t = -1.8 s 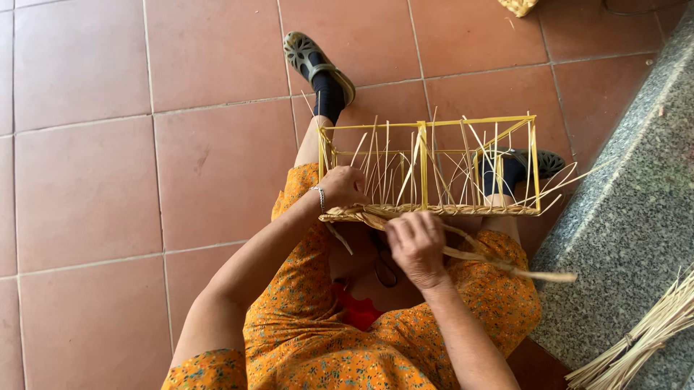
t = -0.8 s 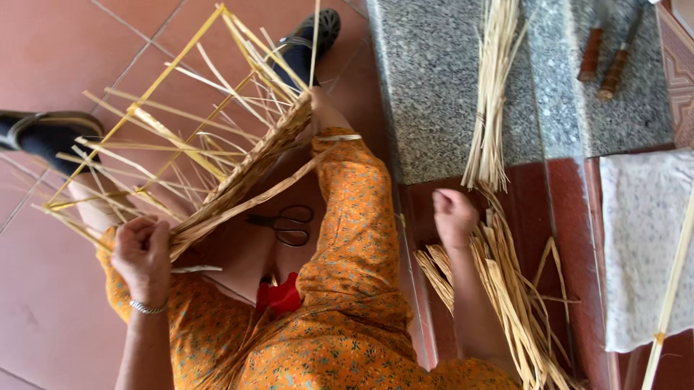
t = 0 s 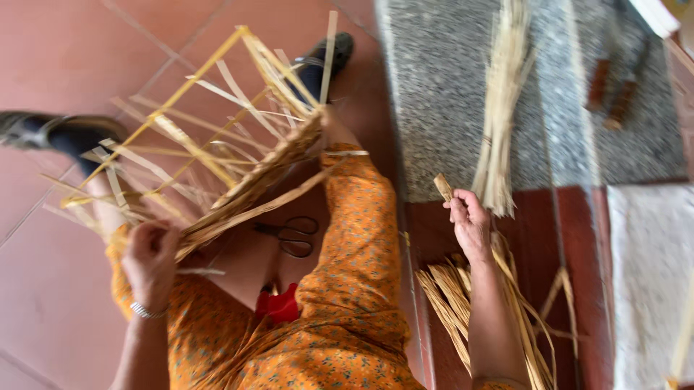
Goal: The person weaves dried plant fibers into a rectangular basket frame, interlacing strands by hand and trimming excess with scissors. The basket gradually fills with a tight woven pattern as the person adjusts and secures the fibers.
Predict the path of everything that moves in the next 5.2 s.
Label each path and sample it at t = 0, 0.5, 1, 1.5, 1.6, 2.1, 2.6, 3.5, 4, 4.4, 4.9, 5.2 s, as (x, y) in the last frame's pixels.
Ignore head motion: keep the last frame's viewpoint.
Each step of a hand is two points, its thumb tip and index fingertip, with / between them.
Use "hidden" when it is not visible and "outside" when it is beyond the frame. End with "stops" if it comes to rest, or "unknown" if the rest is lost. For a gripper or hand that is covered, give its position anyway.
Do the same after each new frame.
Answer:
rectangular basket frame with partial weave: (211, 152) (184, 137) (192, 134) (200, 132) (205, 131) (175, 135) (195, 132) (210, 131) (209, 130) (207, 134) (180, 132) (195, 134)
long dried fiber strand: (447, 193) (330, 179) (318, 167) (325, 147) (321, 142) (318, 144) (333, 143) (341, 144) (343, 138) (344, 161) (338, 110) (371, 152)
left hand: (176, 229)/(166, 226) (186, 235)/(183, 224) (193, 239)/(185, 230) (185, 208)/(158, 189) (185, 206)/(179, 192) (205, 230)/(196, 201) (200, 213)/(188, 207) (201, 193)/(200, 197) (208, 190)/(178, 173) (204, 192)/(206, 178) (209, 216)/(200, 187) (236, 202)/(218, 195)
right hand: (450, 200)/(449, 193) (194, 213)/(194, 206) (190, 209)/(199, 207) (227, 215)/(229, 201) (236, 209)/(235, 196) (192, 214)/(183, 206) (227, 185)/(235, 177) (237, 195)/(249, 190) (244, 203)/(250, 190) (261, 206)/(256, 189) (215, 202)/(205, 191) (251, 182)/(268, 173)

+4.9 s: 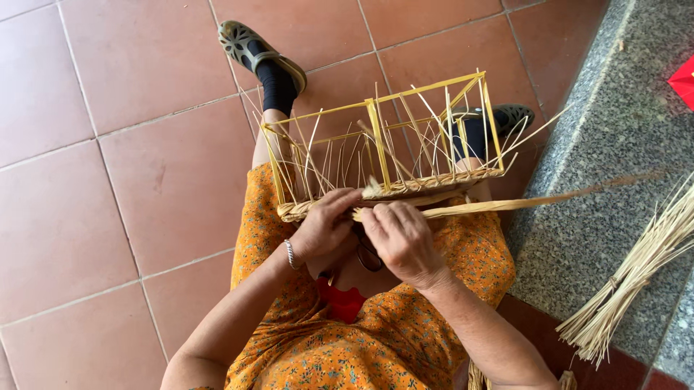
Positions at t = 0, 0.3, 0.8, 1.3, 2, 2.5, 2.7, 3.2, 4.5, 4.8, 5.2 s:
rectangular basket frame with partial weave: (382, 149) (381, 151) (384, 149) (385, 147) (386, 149) (388, 146) (384, 145) (360, 126) (357, 118) (356, 113) (350, 109)
black metal scissors: (368, 253) (368, 253) (368, 253) (368, 253) (368, 253) (368, 253) (368, 253) (368, 253) (342, 204) (315, 175) (306, 162)
long dried fiber strand: (510, 204) (504, 248) (512, 229) (460, 200) (468, 207) (428, 182) stops
left hand: (349, 219)/(360, 194) (372, 218)/(363, 205) (366, 202)/(387, 174) (358, 212)/(357, 204) (359, 181)/(350, 176) (284, 213)/(276, 199) (284, 200)/(280, 186) (249, 168)/(248, 156) (308, 152)/(310, 157) (296, 158)/(299, 162) (293, 158)/(296, 161)
right hand: (370, 217)/(372, 205) (395, 211)/(411, 212) (408, 206)/(421, 188) (365, 199)/(374, 197) (373, 197)/(383, 198) (488, 175)/(513, 169) (477, 171)/(499, 164) (429, 183)/(442, 183) (360, 211)/(340, 202) (341, 174)/(315, 183) (333, 153)/(305, 175)

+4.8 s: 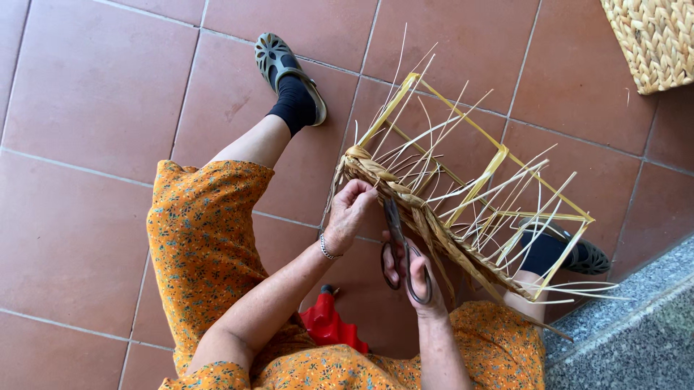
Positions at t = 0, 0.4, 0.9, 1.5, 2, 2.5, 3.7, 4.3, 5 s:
rectangular basket frame with partial weave: (464, 197) (465, 193) (460, 194) (448, 183) (447, 182) (445, 181) (454, 182) (455, 183) (457, 188)
black metal scissors: (401, 249) (396, 224) (397, 231) (374, 216) (367, 205) (367, 192) (362, 193) (359, 204) (392, 225)
short fiber offcut: hidden hidden hidden hidden hidden hidden (316, 152) (298, 163) (285, 151)
left hand: (375, 192)/(375, 196) (375, 195)/(375, 198) (354, 191)/(361, 202) (345, 166)/(341, 167) (345, 161)/(346, 168) (334, 155)/(337, 161) (337, 161)/(337, 162) (318, 166)/(311, 167) (363, 172)/(363, 172)
right hand: (426, 265)/(383, 236) (426, 231)/(374, 216) (408, 233)/(379, 218) (363, 220)/(369, 202) (353, 202)/(362, 191) (354, 190)/(361, 185) (346, 177)/(349, 186) (342, 197)/(347, 196) (385, 230)/(378, 212)

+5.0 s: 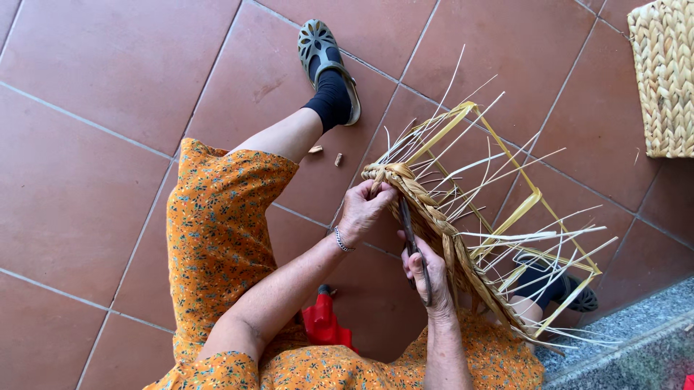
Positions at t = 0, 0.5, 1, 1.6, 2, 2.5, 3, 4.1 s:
rectangular basket frame with partial weave: (477, 222) (478, 224) (479, 221) (479, 226) (479, 226) (459, 230) (453, 230) (468, 253)
black metal scissors: (414, 249) (410, 241) (409, 229) (391, 250) (371, 280) (383, 293) (411, 332) (411, 332)
long dried fiber strand: (488, 298) (488, 298) (488, 298) (488, 298) (488, 298) (488, 298) (488, 298) (499, 340)
thin fiber offcuts: hidden (369, 177) (367, 174) (335, 156) (337, 150) stops
left hand: (393, 191)/(391, 190) (386, 188)/(384, 191) (385, 186)/(381, 190) (347, 164)/(347, 173) (401, 199)/(404, 192) (432, 229)/(429, 230) (430, 227)/(428, 225) (421, 273)/(450, 272)
right hand: (414, 257)/(401, 233) (401, 243)/(403, 222) (390, 229)/(405, 218) (376, 257)/(392, 240) (355, 283)/(373, 270) (364, 299)/(384, 277) (376, 297)/(383, 290) (495, 330)/(501, 338)

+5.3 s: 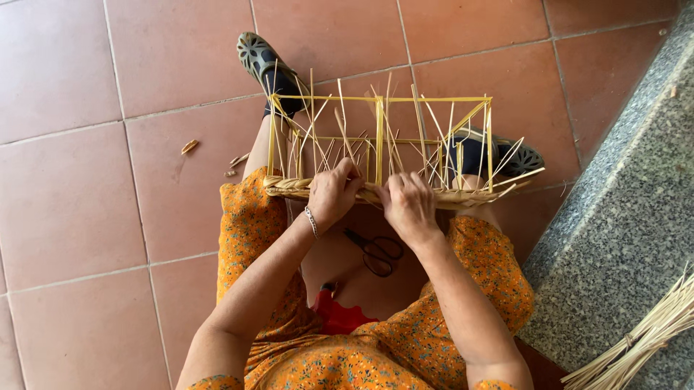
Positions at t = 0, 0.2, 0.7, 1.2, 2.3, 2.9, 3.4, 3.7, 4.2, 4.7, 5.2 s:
long dried fiber strand: (455, 199) (459, 200) (460, 215) (540, 163) (369, 108) (354, 88) (369, 119) (383, 142) (425, 275) (477, 292) (484, 295)
left hand: (361, 179)/(354, 175) (362, 172)/(359, 166) (365, 179)/(374, 170) (373, 196)/(376, 190) (372, 196)/(371, 169) (374, 194)/(372, 186) (370, 194)/(373, 178) (372, 163)/(373, 168) (378, 136)/(373, 133) (377, 131)/(376, 136) (397, 186)/(392, 186)
right hand: (376, 190)/(390, 192) (384, 194)/(396, 193) (389, 214)/(399, 207) (447, 174)/(441, 173) (372, 141)/(370, 147) (390, 184)/(394, 166) (422, 186)/(412, 199) (404, 209)/(394, 201) (427, 284)/(410, 269) (479, 270)/(458, 259) (379, 263)/(375, 247)

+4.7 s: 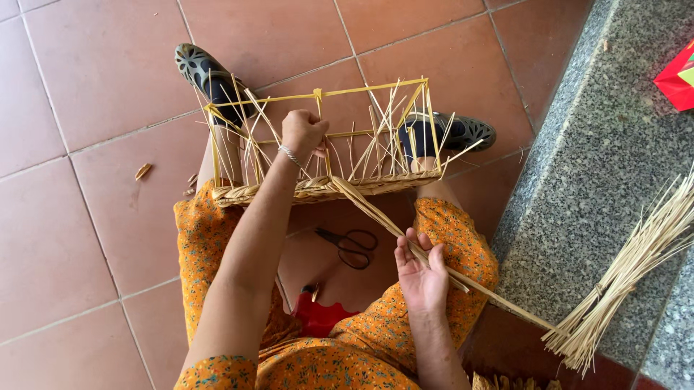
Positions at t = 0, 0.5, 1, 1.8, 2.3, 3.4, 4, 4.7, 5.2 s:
rectangular basket frame with partial weave: (323, 149) (324, 150) (326, 149) (325, 148) (325, 149) (324, 150) (312, 160) (325, 167) (326, 168)
long dried fiber strand: (445, 265) (449, 266) (480, 207) (445, 192) (453, 188) (456, 229) (452, 348) (388, 296) (387, 296)
left hand: (325, 123)/(325, 129) (352, 175)/(348, 176) (353, 178)/(346, 171) (334, 177)/(337, 167) (345, 182)/(345, 165) (347, 177)/(345, 173) (331, 186)/(332, 181) (315, 183)/(312, 181) (313, 182)/(314, 179)
right hand: (444, 244)/(422, 237) (344, 253)/(340, 238) (357, 203)/(365, 202) (352, 179)/(353, 164) (356, 174)/(356, 160) (367, 199)/(382, 179) (400, 296)/(407, 297) outside outside

